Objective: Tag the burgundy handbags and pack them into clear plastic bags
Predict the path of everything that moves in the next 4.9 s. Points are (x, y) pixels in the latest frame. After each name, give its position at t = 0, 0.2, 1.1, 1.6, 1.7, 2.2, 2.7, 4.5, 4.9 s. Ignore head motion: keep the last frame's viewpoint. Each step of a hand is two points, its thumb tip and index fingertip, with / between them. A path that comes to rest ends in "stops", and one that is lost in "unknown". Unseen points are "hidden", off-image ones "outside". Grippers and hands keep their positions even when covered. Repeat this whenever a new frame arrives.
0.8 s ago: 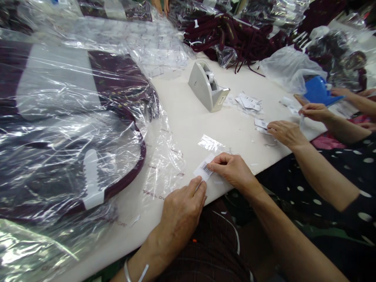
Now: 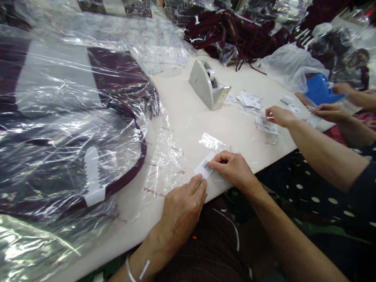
folded white barcode label: (205, 166) (205, 166) (204, 167) (206, 173) (204, 166) (205, 169) (206, 172) (202, 151) (207, 160)
left hand: (202, 192)/(205, 180) (202, 192)/(205, 181) (201, 192)/(205, 183) (199, 193)/(203, 186) (198, 190)/(200, 182) (196, 189)/(200, 183) (200, 193)/(204, 185) (206, 154)/(198, 142) (208, 151)/(202, 154)
right hand: (210, 163)/(213, 167) (210, 163)/(213, 167) (210, 164)/(213, 167) (209, 165)/(213, 168) (210, 163)/(214, 165) (183, 143)/(189, 128) (201, 138)/(203, 126) (355, 49)/(348, 48) (297, 76)/(300, 74)

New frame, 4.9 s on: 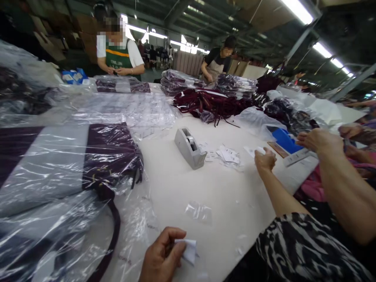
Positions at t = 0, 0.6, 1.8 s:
folded white barcode label: (186, 250) (181, 263) (182, 278)
left hand: (186, 239)/(183, 236) (176, 243)/(175, 252) (182, 252)/(179, 227)
right hand: (260, 143)/(263, 140) (197, 217)/(193, 211) (180, 280)/(178, 257)

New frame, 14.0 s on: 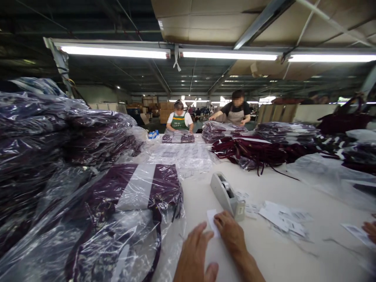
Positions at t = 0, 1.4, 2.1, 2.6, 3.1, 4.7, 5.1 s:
folded white barcode label: (213, 221) (216, 216) (216, 216) (216, 216) (216, 216) (216, 216) (221, 211)
right hand: (218, 217)/(214, 217) (218, 210)/(217, 204) unknown

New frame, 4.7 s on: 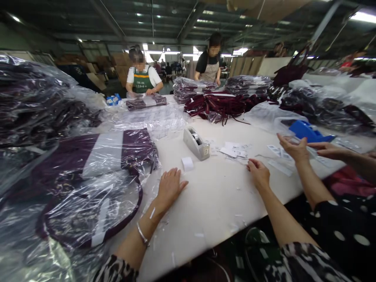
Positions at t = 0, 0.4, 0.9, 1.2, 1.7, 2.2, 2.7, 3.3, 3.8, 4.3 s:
folded white barcode label: (187, 163) (190, 157) (206, 191) (263, 268) hidden hidden hidden hidden hidden hidden
small clear plastic sleeve: hidden hidden (172, 175) (173, 175) (172, 162) (171, 154) (171, 154) (171, 154) hidden hidden
white barcode tag: hidden hidden hidden hidden hidden hidden hidden (279, 189) (182, 176) (186, 177)
left hand: (184, 180)/(182, 172) (189, 161)/(187, 163) (203, 198)/(201, 195) (178, 188)/(180, 181) (168, 163)/(171, 162) (186, 178)/(186, 164) (196, 197)/(199, 184) (197, 199)/(202, 190) (184, 193)/(189, 184) (190, 195)/(195, 187)
right hand: (248, 161)/(249, 160) (217, 171)/(216, 169) (206, 186)/(207, 186) (262, 277)/(256, 263) (253, 220)/(246, 211) (260, 185)/(256, 178) (273, 187)/(270, 183) (284, 178)/(285, 181) (182, 184)/(180, 179) (206, 170)/(203, 165)

